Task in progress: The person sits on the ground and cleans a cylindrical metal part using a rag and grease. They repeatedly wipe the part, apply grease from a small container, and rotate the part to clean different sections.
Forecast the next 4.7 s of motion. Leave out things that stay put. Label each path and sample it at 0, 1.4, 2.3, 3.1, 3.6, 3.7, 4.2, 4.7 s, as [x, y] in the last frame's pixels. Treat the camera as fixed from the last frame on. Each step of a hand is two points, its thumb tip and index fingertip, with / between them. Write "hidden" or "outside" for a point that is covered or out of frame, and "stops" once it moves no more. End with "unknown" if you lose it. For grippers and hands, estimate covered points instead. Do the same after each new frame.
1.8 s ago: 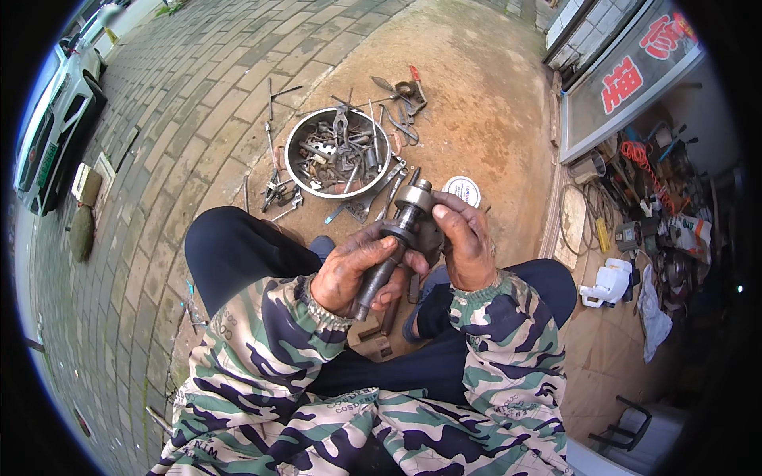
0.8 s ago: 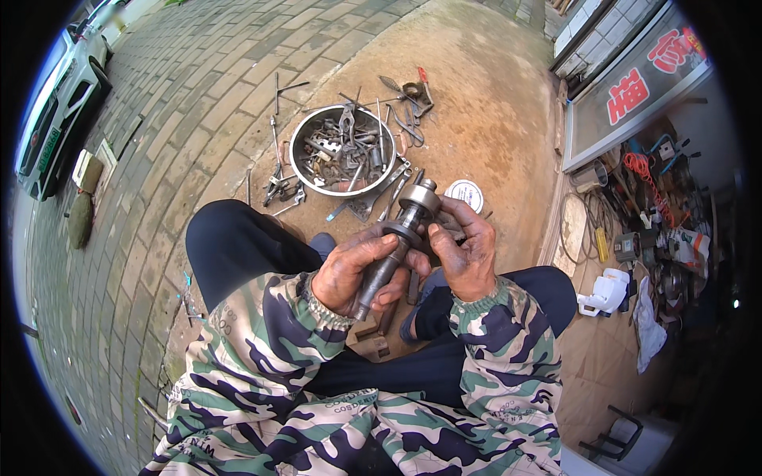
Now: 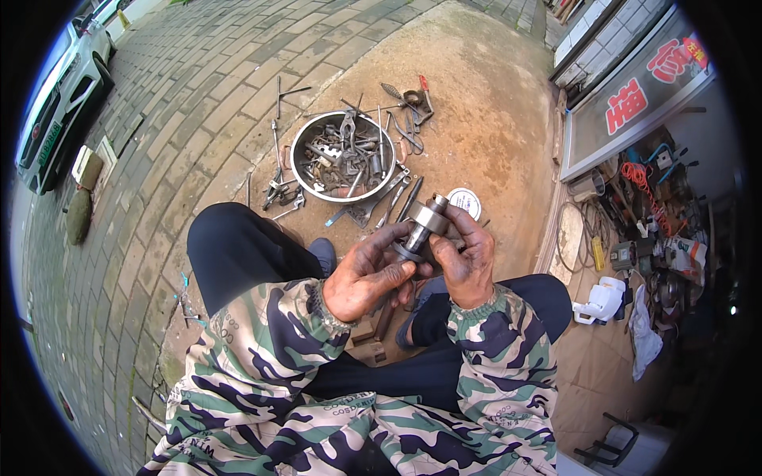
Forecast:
steel shaft with bearing: [413, 246] [387, 235] [390, 243] [394, 273] [400, 259] [398, 271] [404, 256] [405, 258]
left hand: [409, 266]/[415, 229] [373, 253]/[387, 216] [374, 258]/[391, 220] [381, 284]/[410, 257] [379, 271]/[410, 245] [388, 291]/[413, 260] [377, 276]/[416, 242] [385, 279]/[418, 247]
right hand: [437, 237]/[434, 205] [463, 246]/[470, 198] [453, 251]/[471, 219] [448, 284]/[452, 257] [444, 258]/[452, 247] [444, 273]/[455, 260] [447, 252]/[453, 240] [449, 246]/[459, 243]

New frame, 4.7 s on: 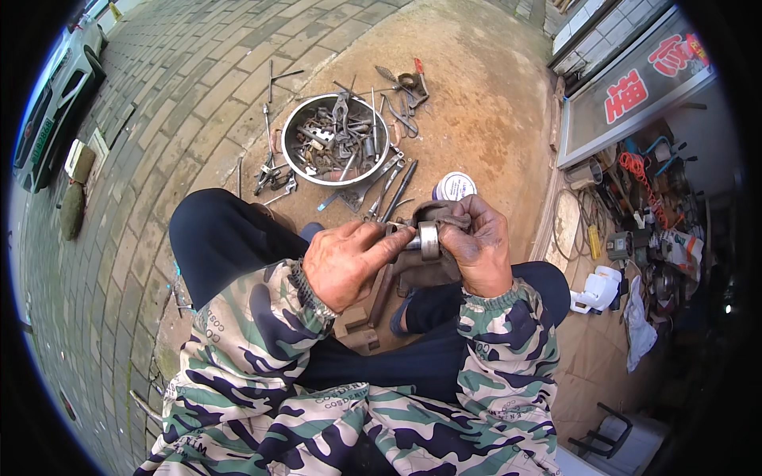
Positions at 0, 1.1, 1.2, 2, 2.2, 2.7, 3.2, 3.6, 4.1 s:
steel shaft with bearing: [398, 243] [365, 212] [366, 212] [368, 212] [369, 211] [370, 212] [370, 214] [367, 221] [369, 228]
dirty brown rag: [438, 236] [424, 240] [422, 241] [419, 242] [418, 242] [416, 243] stops
left hand: [377, 265]/[411, 231] [369, 238]/[360, 197] [368, 237]/[359, 196] [370, 237]/[360, 196] [370, 238]/[362, 197] [369, 238]/[365, 196] [368, 237]/[365, 199] [370, 240]/[363, 201] [363, 243]/[362, 201]
right hand: [443, 230]/[454, 227] [460, 213]/[458, 210] [457, 214]/[454, 211] [445, 219]/[446, 216] [443, 221]/[444, 217] [439, 224]/[440, 221] [436, 227]/[437, 222] [434, 229]/[436, 224] [429, 234]/[429, 225]

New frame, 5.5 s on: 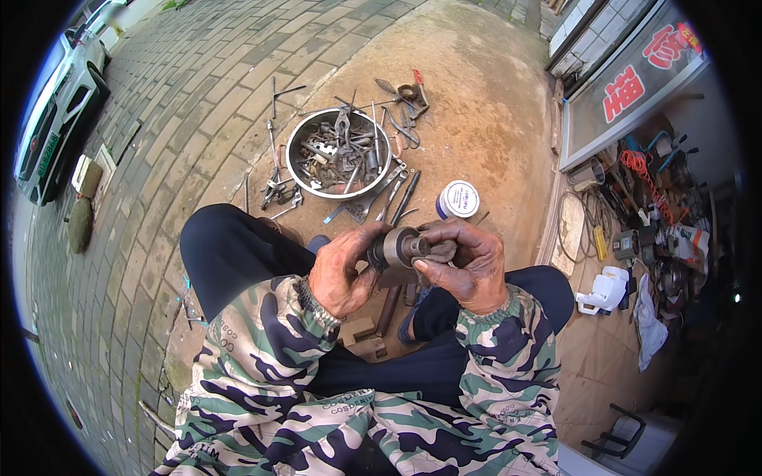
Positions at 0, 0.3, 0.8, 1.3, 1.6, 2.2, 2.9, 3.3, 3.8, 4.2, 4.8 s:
steel shaft with bearing: [382, 250] [383, 250] [395, 264] [394, 268] [394, 270] [395, 268] [394, 268] [395, 267] [390, 268] [303, 186] [323, 122]
dirty brown rag: [431, 255] [431, 254] [439, 249] [438, 251] [437, 251] [435, 252] [436, 253] [436, 251] [434, 252] [402, 239] [402, 239]
left hand: [376, 266]/[385, 227] [372, 273]/[386, 229] [406, 287]/[407, 258] [402, 290]/[409, 266] [400, 289]/[412, 266] [407, 291]/[411, 262] [409, 293]/[411, 257] [410, 292]/[411, 259] [402, 291]/[404, 256] [322, 204]/[322, 147] [328, 121]/[320, 129]
right hand: [420, 265]/[424, 242] [421, 259]/[424, 237] [434, 237]/[427, 228] [433, 235]/[425, 230] [432, 235]/[424, 231] [430, 240]/[421, 232] [428, 240]/[419, 233] [427, 239]/[419, 232] [428, 240]/[421, 233] [461, 221]/[470, 187] [469, 273]/[467, 263]

